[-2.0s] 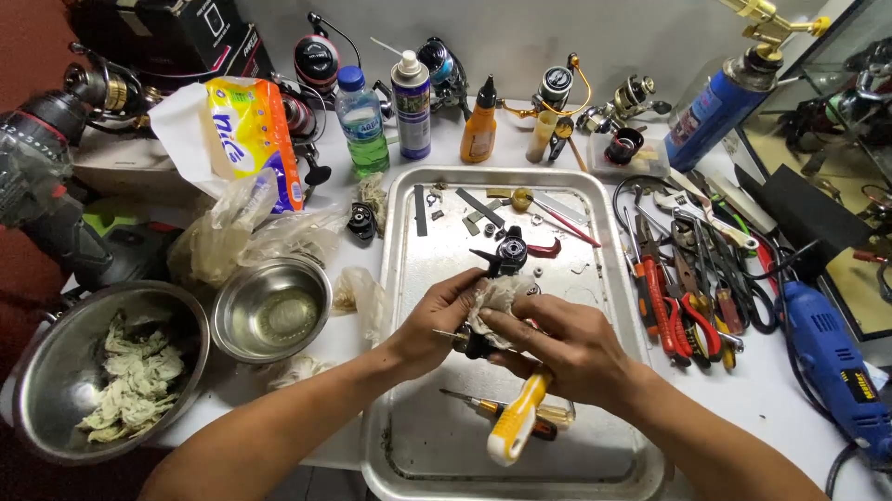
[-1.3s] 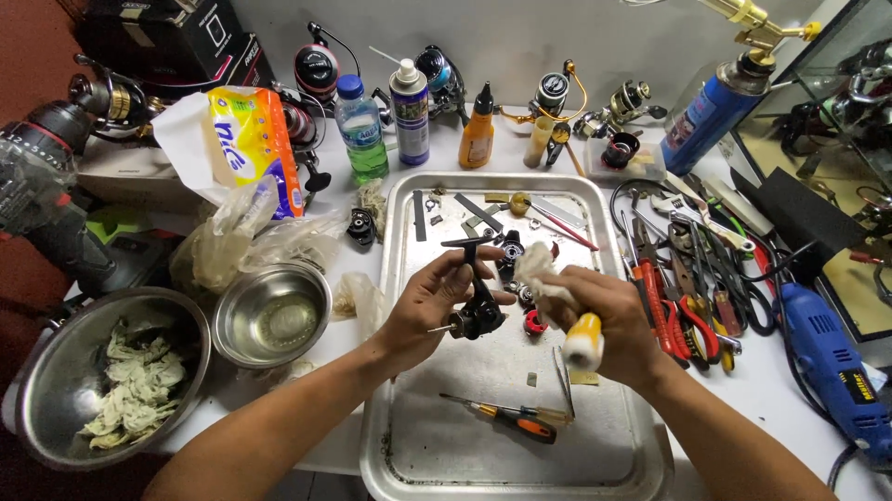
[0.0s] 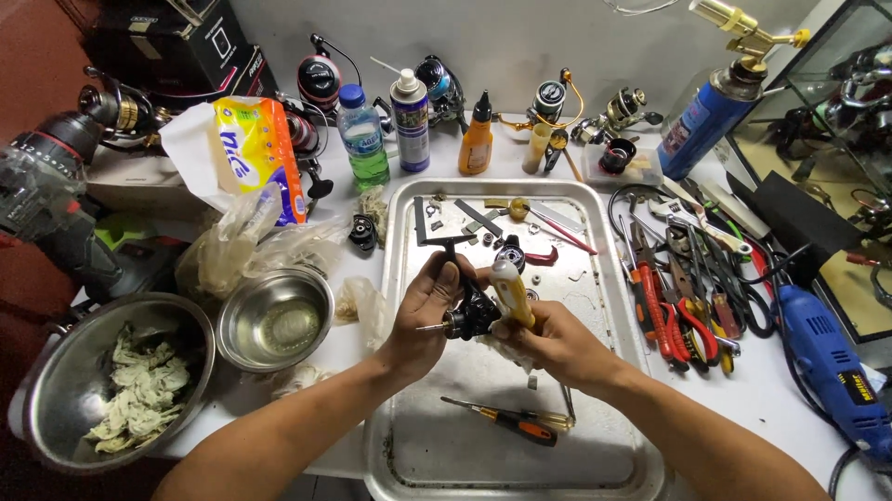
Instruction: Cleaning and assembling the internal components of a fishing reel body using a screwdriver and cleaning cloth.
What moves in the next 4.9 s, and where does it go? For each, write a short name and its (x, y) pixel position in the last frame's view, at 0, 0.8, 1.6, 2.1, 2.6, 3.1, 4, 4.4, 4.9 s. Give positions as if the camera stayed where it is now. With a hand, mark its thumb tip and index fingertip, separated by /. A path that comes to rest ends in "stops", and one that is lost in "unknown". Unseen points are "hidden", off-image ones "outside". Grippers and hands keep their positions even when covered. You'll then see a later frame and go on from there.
black fishing reel body: (472, 315) (448, 290) (454, 307) (464, 294) (486, 300) (484, 328) (486, 304) (497, 328) (501, 322)
yellow and white handled screwdriver: (511, 296) (504, 335) (537, 305) (532, 416) (554, 354) (523, 385) (613, 333) (561, 348) (529, 353)
crumpled white cleaning tissue: (513, 348) (499, 320) (519, 286) (510, 306) (538, 302) (530, 286) (540, 273) (523, 329) (521, 313)
left hand: (448, 265)/(467, 276) (424, 250)/(450, 264) (437, 253)/(448, 271) (466, 286)/(464, 264) (501, 324)/(504, 277) (506, 330)/(510, 285) (482, 312)/(497, 269) (489, 336)/(520, 298) (498, 341)/(526, 303)
right hand: (501, 327)/(510, 345) (503, 356)/(500, 368) (524, 316)/(523, 296) (521, 341)/(507, 319) (531, 322)/(549, 293) (526, 323)/(513, 308) (566, 297)/(548, 281) (532, 328)/(524, 318) (524, 352)/(516, 328)

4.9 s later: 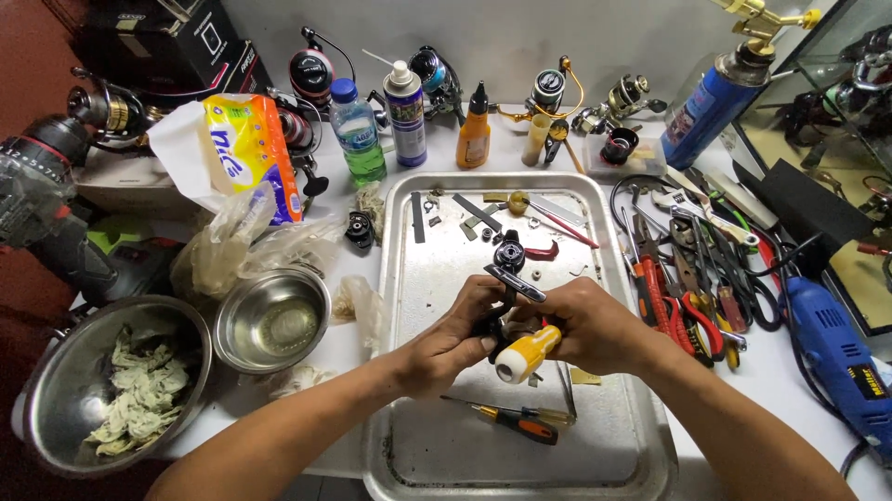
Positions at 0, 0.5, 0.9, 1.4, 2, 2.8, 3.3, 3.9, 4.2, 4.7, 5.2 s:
black fishing reel body: (498, 323) (495, 331) (466, 330) (495, 359) (495, 356) (466, 336) (464, 334) (481, 339) (480, 336) (444, 280) (460, 272)
yellow and white handled screwdriver: (528, 352) (526, 346) (539, 264) (501, 297) (506, 301) (515, 275) (559, 226) (517, 263) (518, 279) (525, 244) (531, 265)
crumpled white cleaning tissue: (519, 312) (517, 296) (515, 284) (489, 327) (482, 321) (503, 292) (541, 253) (500, 303) (500, 312) (503, 276) (500, 293)
left hand: (494, 342)/(523, 302) (493, 351)/(506, 322) (458, 327)/(490, 264) (491, 347)/(493, 258) (484, 343)/(484, 263) (483, 323)/(507, 281) (482, 357)/(523, 284) (493, 297)/(488, 235) (477, 294)/(472, 236) (418, 244)/(459, 237) (447, 262)/(442, 258)
right hand: (523, 351)/(514, 327) (531, 373)/(507, 341) (535, 304)/(525, 276) (489, 329)/(491, 303) (491, 321)/(505, 309) (511, 299)/(521, 290) (542, 259)/(553, 256) (512, 314)/(505, 305) (498, 321)/(496, 322) (527, 290)/(515, 277) (520, 305)/(521, 288)

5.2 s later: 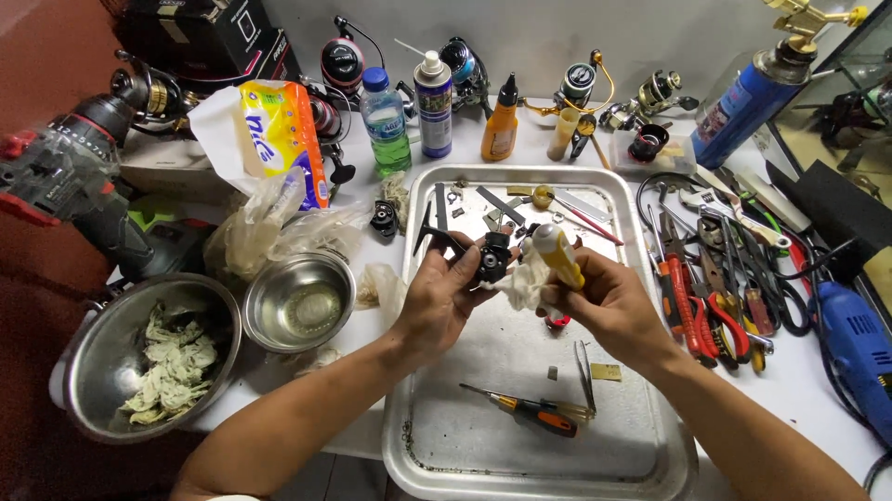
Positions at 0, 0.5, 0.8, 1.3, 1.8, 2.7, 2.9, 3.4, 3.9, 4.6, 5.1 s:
black fishing reel body: (486, 260) (504, 281) (503, 277) (494, 274) (466, 317) (476, 339) (471, 332) (480, 324) (494, 345) (488, 349) (477, 333)
yellow and white handled screwdriver: (557, 256) (555, 257) (547, 266) (603, 235) (511, 317) (502, 323) (505, 316) (511, 296) (528, 285) (514, 299) (516, 296)
crumpled white cleaning tissue: (525, 283) (533, 289) (518, 303) (568, 263) (501, 319) (502, 345) (501, 341) (516, 342) (522, 328) (519, 349) (509, 311)
left hand: (473, 250)/(468, 247) (495, 273)/(508, 264) (493, 266)/(509, 242) (476, 262)/(481, 238) (472, 290)/(498, 246) (486, 306)/(513, 225) (478, 297)/(498, 212) (475, 282)/(505, 210) (493, 292)/(524, 236) (498, 303)/(508, 224) (475, 284)/(476, 206)
right hand: (545, 296)/(547, 279) (546, 286)/(561, 260) (537, 304)/(543, 279) (578, 260)/(590, 243) (498, 341)/(505, 320) (502, 357)/(501, 341) (506, 344)/(507, 328) (514, 331)/(499, 312) (503, 324)/(504, 318) (501, 337)/(495, 331) (512, 336)/(502, 319)

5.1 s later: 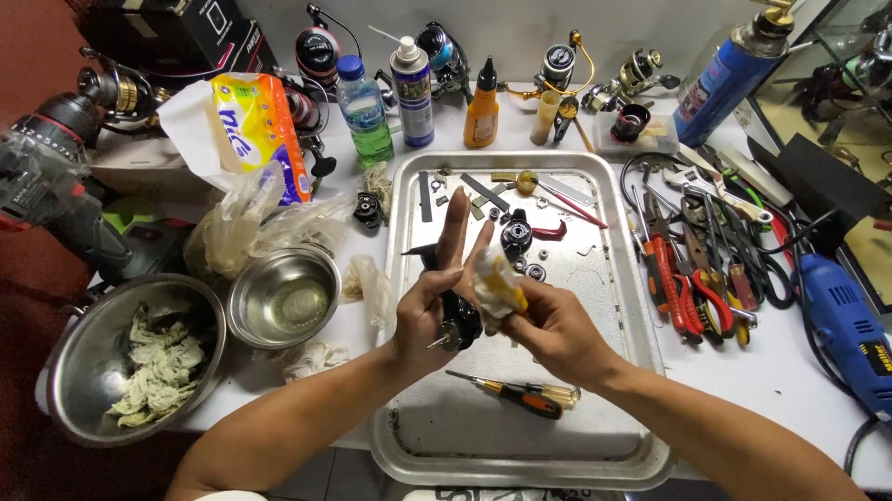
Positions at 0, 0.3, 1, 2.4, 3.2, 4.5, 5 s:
black fishing reel body: (460, 320) (440, 298) (429, 247) (465, 263) (518, 263) (453, 227) (465, 241)
yellow and white handled screwdriver: (500, 283) (477, 310) (492, 316) (487, 312) (491, 319) stops
crumpled white cleaning tissue: (492, 296) (477, 338) (489, 334) (475, 337) stops
small curved red reel trim piece: (551, 234) (551, 234) (551, 234) (551, 234) (551, 234) (549, 232) (551, 252)
left hand: (455, 271)/(454, 193) (440, 257)/(423, 185) (396, 201)/(383, 166) (455, 228)/(443, 189) (493, 270)/(494, 238) (454, 219)/(466, 227) (487, 260)/(480, 237)
right hand: (497, 322)/(487, 306) (482, 346)/(460, 317) (512, 334)/(492, 315) (503, 327)/(518, 311) (516, 291)/(504, 244) (565, 237)/(563, 219) (550, 265)/(550, 241)

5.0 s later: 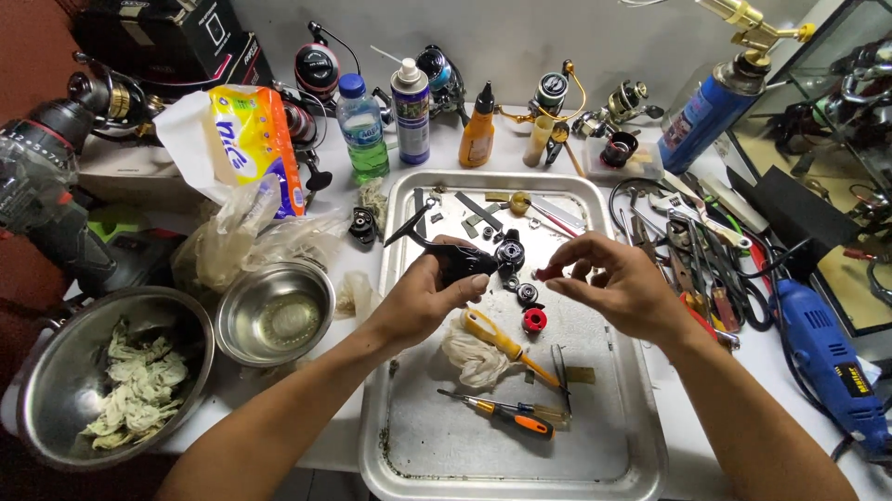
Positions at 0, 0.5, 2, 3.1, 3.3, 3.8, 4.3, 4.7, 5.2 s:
black fishing reel body: (464, 262) (464, 279) (482, 297) (483, 317) (482, 317) (484, 317) (488, 316) (490, 315) (495, 312)
small curved red reel trim piece: (548, 274) (552, 286) (552, 300) (541, 318) (541, 319) (533, 319) (544, 320) (546, 319) (551, 311)
left hand: (486, 281)/(477, 258) (469, 309)/(455, 264) (495, 311)/(491, 238) (506, 332)/(502, 244) (506, 330)/(505, 248) (506, 334)/(505, 249) (507, 333)/(505, 249) (508, 333)/(509, 250) (508, 334)/(520, 291)
right hand: (547, 287)/(547, 263) (557, 300)/(558, 280) (550, 311)/(541, 273) (525, 318)/(515, 312) (526, 321)/(514, 315) (526, 323)/(522, 315) (526, 317)/(516, 313) (532, 316)/(520, 314) (532, 314)/(534, 314)

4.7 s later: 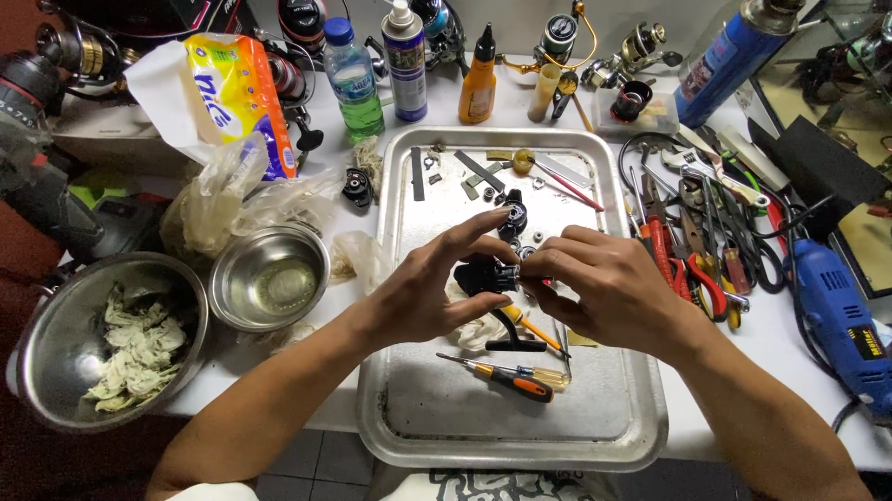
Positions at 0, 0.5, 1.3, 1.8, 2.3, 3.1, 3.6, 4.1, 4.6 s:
black fishing reel body: (485, 276) (491, 273) (491, 271) (486, 263) (431, 206) (439, 221) (434, 218) (434, 218) hidden
crumpled white cleaning tissue: (475, 334) (475, 334) (475, 334) (475, 334) (475, 334) (487, 308) (510, 264) (481, 269) (482, 261)
left hand: (505, 295)/(506, 206) (506, 296)/(519, 252) (504, 298)/(517, 252) (502, 289)/(512, 241) (452, 209)/(422, 171) (450, 220)/(434, 201) (508, 284)/(503, 213) (475, 246)/(486, 234) (476, 261)/(484, 250)
right hand: (531, 277)/(518, 275) (531, 275)/(533, 276) (531, 270)/(525, 267) (535, 261)/(528, 256) (534, 286)/(530, 277) (512, 314)/(502, 308) (530, 248)/(528, 229) (499, 282)/(504, 251) (514, 263)/(517, 224)

